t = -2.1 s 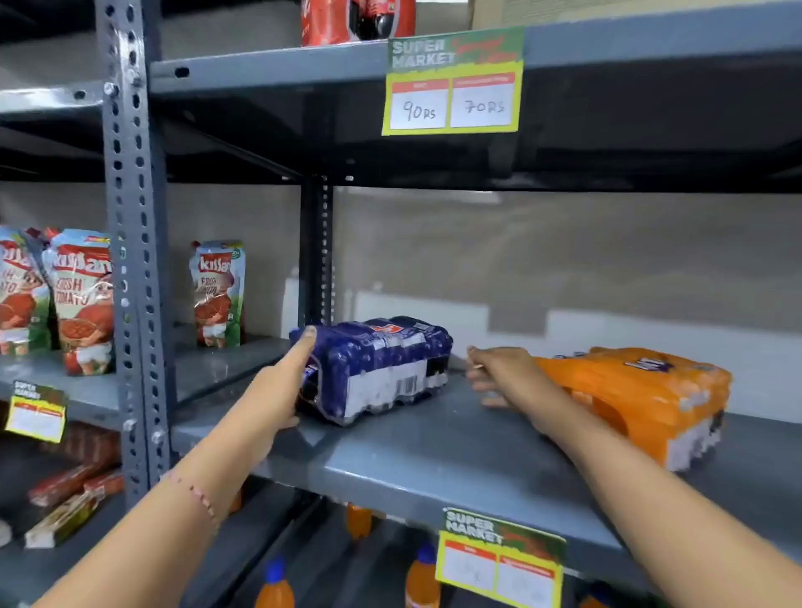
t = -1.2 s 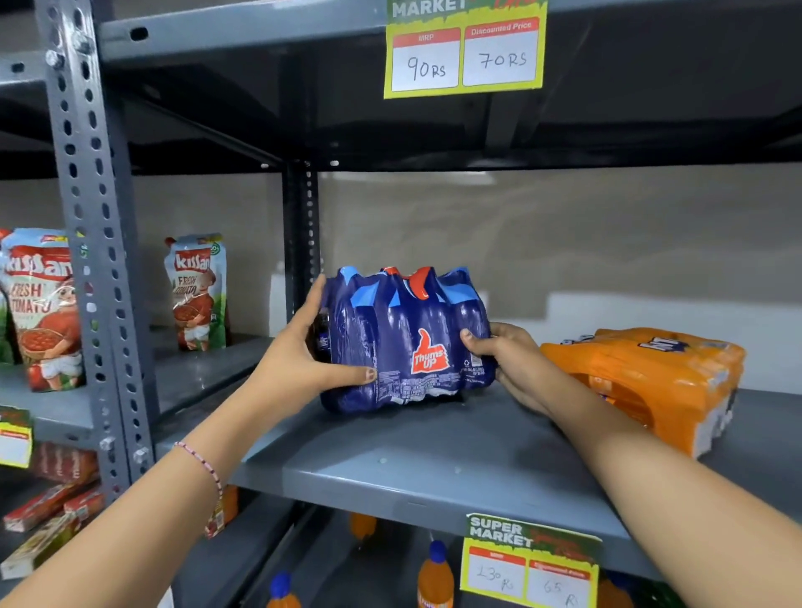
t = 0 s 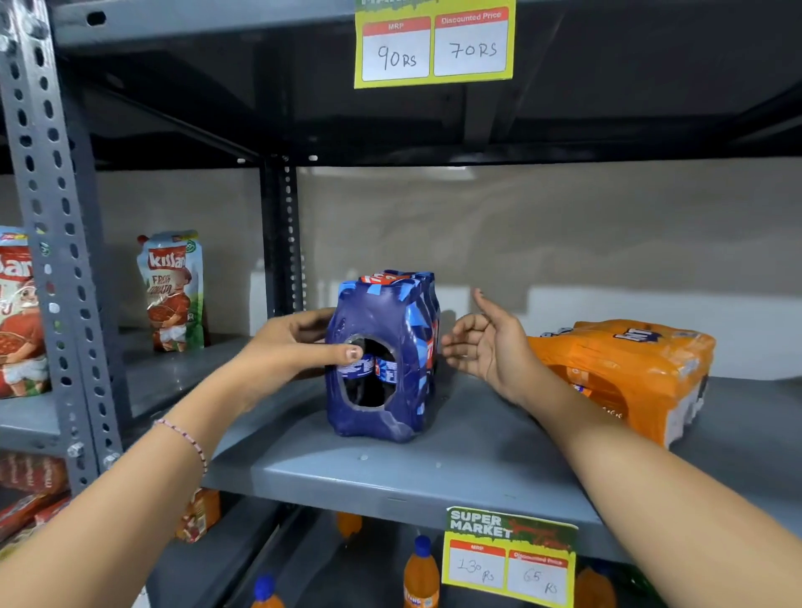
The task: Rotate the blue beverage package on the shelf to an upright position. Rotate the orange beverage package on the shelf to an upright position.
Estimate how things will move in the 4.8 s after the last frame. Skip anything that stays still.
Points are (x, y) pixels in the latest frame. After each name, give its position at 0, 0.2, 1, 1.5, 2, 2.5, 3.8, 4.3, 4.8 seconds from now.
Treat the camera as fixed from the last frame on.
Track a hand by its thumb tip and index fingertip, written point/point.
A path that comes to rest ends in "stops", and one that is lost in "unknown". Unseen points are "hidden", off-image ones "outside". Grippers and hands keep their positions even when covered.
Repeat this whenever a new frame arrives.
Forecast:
blue Thums Up bottle pack: (383, 353) (382, 348) (401, 338) (403, 360) (403, 368) (387, 367) stops
orange Fanta bottle pack: (627, 376) (627, 376) (627, 376) (627, 376) (627, 376) (627, 376) (660, 371) (647, 359) (681, 368)
left hand: (362, 365)/(355, 315) (332, 347)/(321, 314) (366, 324)/(367, 328) (347, 349)/(344, 336) (341, 358)/(339, 345) (347, 329)/(310, 281) (668, 413)/(609, 339) (634, 351)/(553, 323) (730, 383)/(627, 291)
right hand: (470, 295)/(455, 334) (458, 311)/(456, 316) (427, 323)/(437, 317) (439, 351)/(455, 334) (443, 359)/(457, 343) (516, 308)/(516, 298) (793, 288)/(706, 343) (798, 301)/(756, 352) (776, 296)/(746, 354)

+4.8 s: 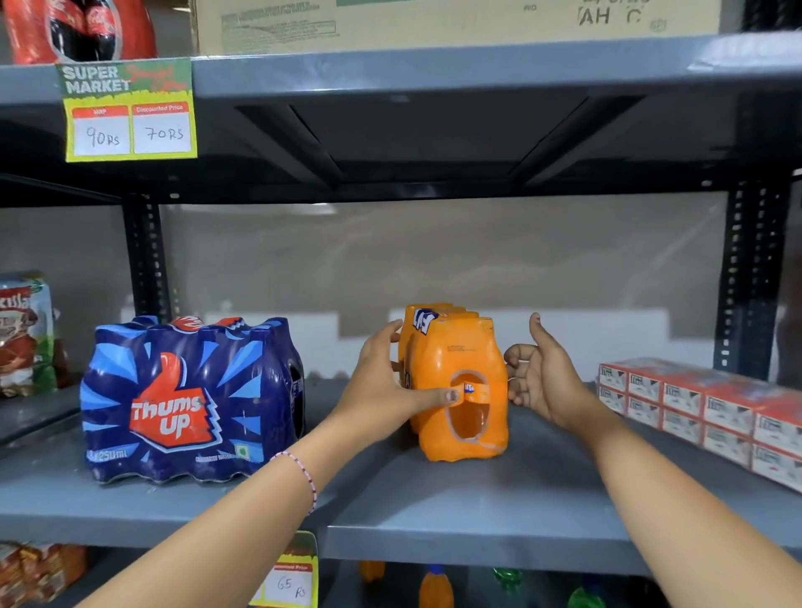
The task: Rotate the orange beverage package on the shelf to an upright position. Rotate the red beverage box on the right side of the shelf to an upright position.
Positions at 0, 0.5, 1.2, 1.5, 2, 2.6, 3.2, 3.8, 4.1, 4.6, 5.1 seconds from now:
orange Fanta bottle pack: (454, 381) (429, 374) (432, 366) (434, 384) (425, 403) stops
red Maaza juice carton pack: (709, 414) (709, 414) (709, 414) (709, 414) (709, 414) (709, 414) (715, 421) (659, 404) (650, 419) (654, 416) (632, 417)
left hand: (461, 392)/(407, 317) (375, 378)/(388, 373) (388, 357)/(363, 363) (379, 372)/(357, 374) (362, 404)/(345, 383) (362, 418)/(345, 393) (378, 422)/(354, 386) (609, 391)/(617, 352) (626, 329)/(625, 326) (642, 337)/(630, 363) (651, 368)/(628, 383)
right hand: (535, 314)/(513, 365) (507, 334)/(499, 357) (463, 385)/(481, 379) (472, 412)/(498, 395) (471, 447)/(501, 418) (486, 447)/(511, 415) (791, 415)/outside (758, 466)/(792, 392) (774, 464)/(780, 402) outside (739, 461)/(706, 394)

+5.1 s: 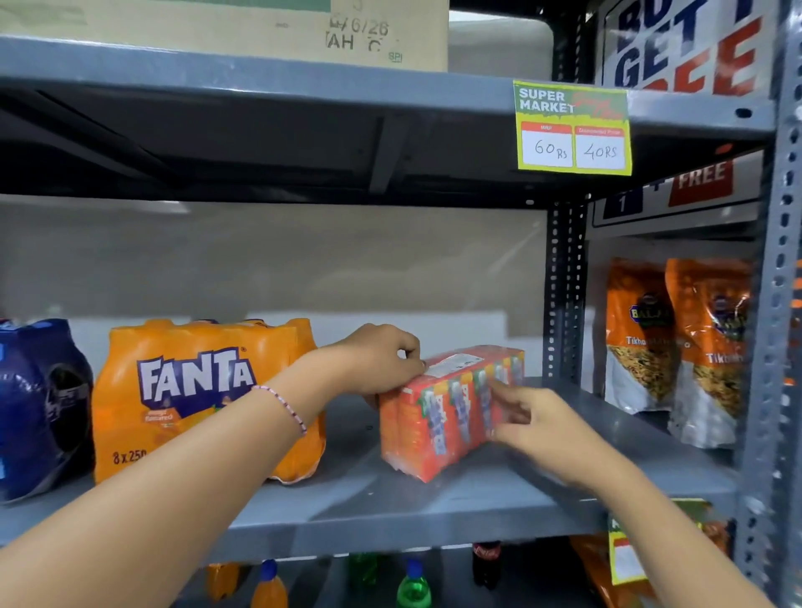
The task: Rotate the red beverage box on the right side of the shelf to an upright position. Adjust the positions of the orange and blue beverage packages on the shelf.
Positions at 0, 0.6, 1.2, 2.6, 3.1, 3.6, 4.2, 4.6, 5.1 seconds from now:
orange Fanta bottle pack: (208, 402) (208, 402) (208, 402) (208, 402) (208, 402) (208, 402) (219, 404) (261, 404) (257, 403)
red Maaza juice carton pack: (452, 409) (451, 419) (445, 414) (486, 414) (495, 413) (527, 421) stops
left hand: (426, 361)/(411, 376) (421, 339)/(429, 382) (415, 355)/(399, 367) (394, 366)/(390, 352) (400, 370)/(391, 352) (165, 440)/(128, 394) (152, 452)/(132, 403) (195, 452)/(168, 401) (186, 453)/(161, 403)
right hand: (490, 439)/(483, 383) (421, 463)/(468, 407) (532, 452)/(519, 411) (569, 371)/(546, 380) (579, 374)/(559, 383) (545, 415)/(541, 397) (296, 469)/(323, 413) (344, 471)/(367, 421) (338, 477)/(369, 417)

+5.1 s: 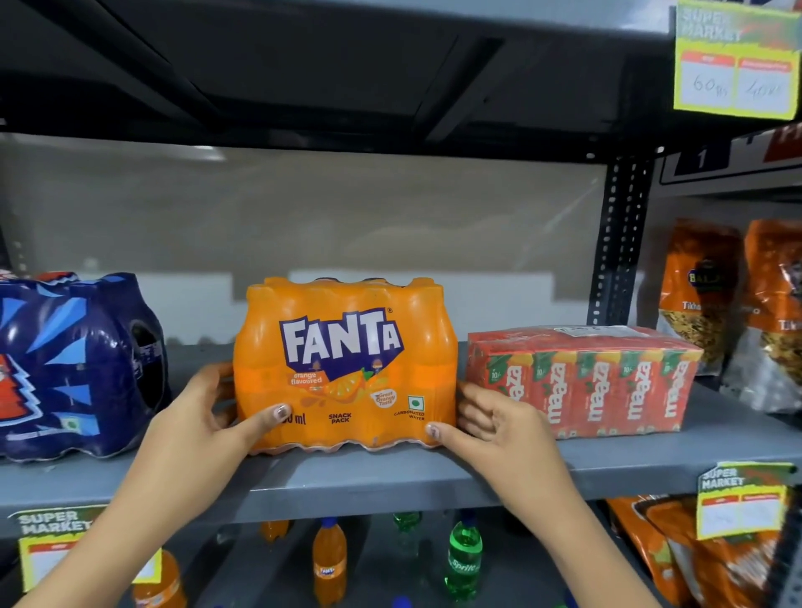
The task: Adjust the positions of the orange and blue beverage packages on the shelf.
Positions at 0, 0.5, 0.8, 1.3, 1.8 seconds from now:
blue Thums Up bottle pack: (60, 366) (60, 366) (72, 370) (140, 369) (153, 372)
left hand: (293, 413)/(247, 362) (30, 385)/outside outside outside outside
right hand: (431, 437)/(451, 379) (319, 411)/(327, 379) (67, 446)/(127, 369) (123, 435)/(180, 383) (142, 436)/(192, 381)

